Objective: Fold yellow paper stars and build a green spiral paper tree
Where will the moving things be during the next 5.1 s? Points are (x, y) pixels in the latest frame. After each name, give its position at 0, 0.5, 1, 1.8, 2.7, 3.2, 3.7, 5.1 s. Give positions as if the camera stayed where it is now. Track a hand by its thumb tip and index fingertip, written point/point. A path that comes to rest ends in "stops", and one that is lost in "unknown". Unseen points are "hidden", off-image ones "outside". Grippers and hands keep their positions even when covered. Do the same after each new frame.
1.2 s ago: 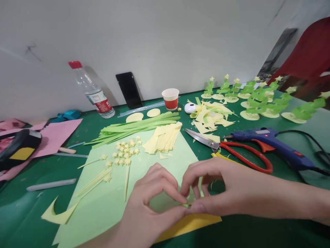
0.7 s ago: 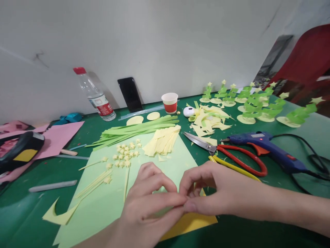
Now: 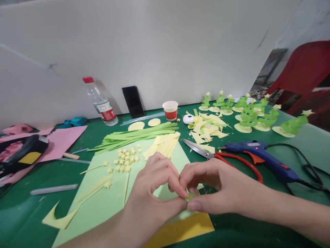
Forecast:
green paper strip: (192, 197) (192, 187) (187, 195) (185, 195) (189, 201) (188, 198) (184, 199) (184, 197)
left hand: (189, 187)/(179, 204) (187, 185)/(202, 192) (186, 188)/(180, 200) (194, 189)/(183, 201) (193, 199)/(180, 204) (197, 202)/(196, 211) (192, 200)/(174, 205) (185, 186)/(183, 203)
right hand: (183, 212)/(179, 205) (183, 199)/(184, 198) (179, 207)/(179, 202) (177, 206)/(180, 203) (188, 222)/(183, 207) (186, 209)/(186, 206) (180, 211)/(183, 211) (180, 207)/(180, 204)

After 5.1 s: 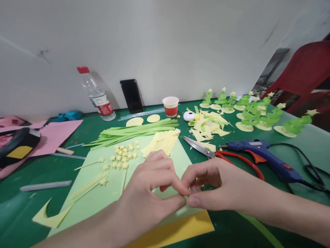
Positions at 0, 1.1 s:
left hand: (188, 187)/(185, 204) (199, 199)/(203, 218)
right hand: (183, 209)/(182, 205) (189, 216)/(190, 211)

